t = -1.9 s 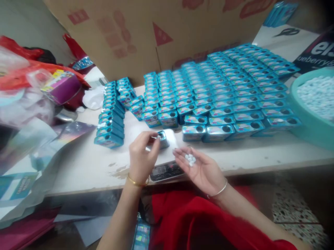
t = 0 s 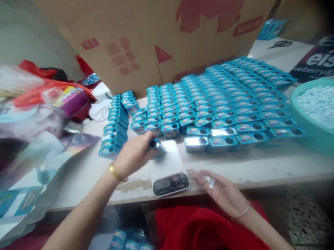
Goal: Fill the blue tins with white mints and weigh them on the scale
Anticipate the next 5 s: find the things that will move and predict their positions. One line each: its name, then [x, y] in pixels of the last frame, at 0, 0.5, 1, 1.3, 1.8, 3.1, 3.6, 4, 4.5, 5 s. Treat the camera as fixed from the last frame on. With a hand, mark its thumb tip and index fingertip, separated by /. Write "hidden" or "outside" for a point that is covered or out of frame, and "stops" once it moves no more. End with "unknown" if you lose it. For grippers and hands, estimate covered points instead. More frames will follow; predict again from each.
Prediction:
blue mint tin: [157, 148] [160, 153] [160, 153] [160, 153] [162, 151] [161, 154] stops
handful of white mints: [210, 182] [209, 197] [207, 191] [194, 176] [172, 150] hidden hidden hidden hidden hidden
left hand: [158, 150]/[156, 141] [209, 202]/[211, 192] [203, 195]/[207, 191] [202, 189]/[207, 187] [163, 149]/[164, 149] [160, 160]/[160, 146] [139, 168]/[138, 161] [141, 174]/[140, 169] stops
right hand: [206, 174]/[201, 171] [206, 182]/[200, 179] [202, 185]/[197, 176] [201, 176]/[195, 170] [178, 138]/[170, 139] unknown

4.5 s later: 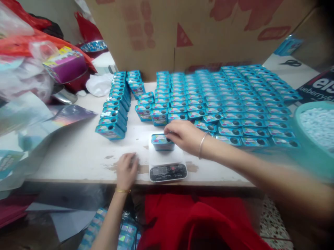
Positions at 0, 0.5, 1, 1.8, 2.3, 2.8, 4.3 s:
few white mints: hidden hidden hidden hidden hidden [255, 110] [188, 137]
right hand: [168, 135]/[165, 139] [167, 132]/[168, 134] [184, 133]/[183, 134] unknown

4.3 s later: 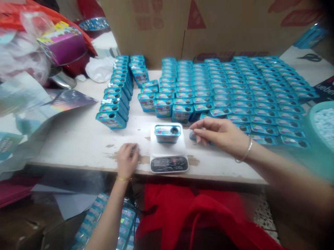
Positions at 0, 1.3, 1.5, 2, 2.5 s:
few white mints: [194, 129] [199, 147] [200, 163] [189, 135] hidden
left hand: [138, 149]/[138, 145] [138, 149]/[138, 146] [138, 148]/[138, 145] [138, 148]/[139, 146] [167, 143]/[167, 123]
right hand: [193, 131]/[190, 130] [201, 147]/[197, 148] [203, 161]/[202, 160] [191, 136]/[192, 141] [199, 150]/[196, 149]

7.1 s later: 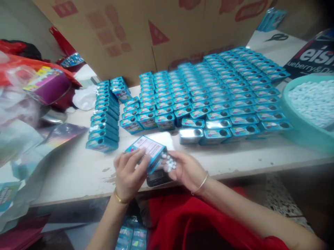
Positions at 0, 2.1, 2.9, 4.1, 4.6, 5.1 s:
blue mint tin: [147, 152] [132, 96] stops
blue mint tin: hidden [103, 76] [156, 151] [153, 149] [149, 148] [149, 149]
handful of white mints: [169, 162] hidden [205, 182] [160, 138] [158, 139] hidden
left hand: [143, 164]/[152, 158] [105, 83]/[103, 82] [137, 141]/[134, 130] [150, 146]/[150, 147] [148, 147]/[150, 144] [134, 148]/[136, 144]

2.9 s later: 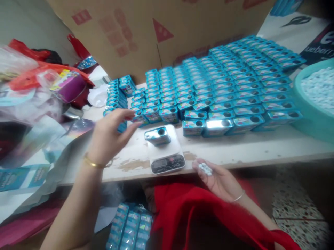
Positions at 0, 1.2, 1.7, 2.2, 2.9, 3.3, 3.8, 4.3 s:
handful of white mints: [205, 169] [162, 126] [160, 127] hidden hidden hidden hidden hidden
left hand: [141, 126]/[138, 117] [153, 134]/[154, 135] [152, 134]/[153, 132] [139, 135]/[141, 131] [137, 148]/[137, 145] [140, 147]/[141, 145] stops
right hand: [203, 164]/[199, 160] [158, 129]/[155, 128] [156, 132]/[152, 130] [162, 124]/[161, 123] [170, 131]/[169, 130] [156, 125]/[151, 125] [155, 126]/[150, 126] [154, 124]/[149, 126]

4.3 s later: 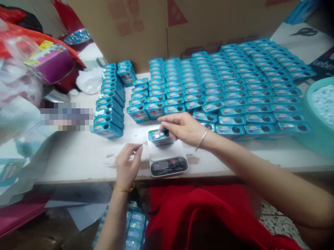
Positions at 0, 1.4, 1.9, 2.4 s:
blue mint tin: [161, 138] [127, 61] [140, 76] [140, 76]
blue mint tin: hidden hidden [125, 70] [115, 53]
left hand: [142, 149]/[143, 147] [130, 63]/[126, 56] [129, 73]/[129, 70] [117, 63]/[114, 60]

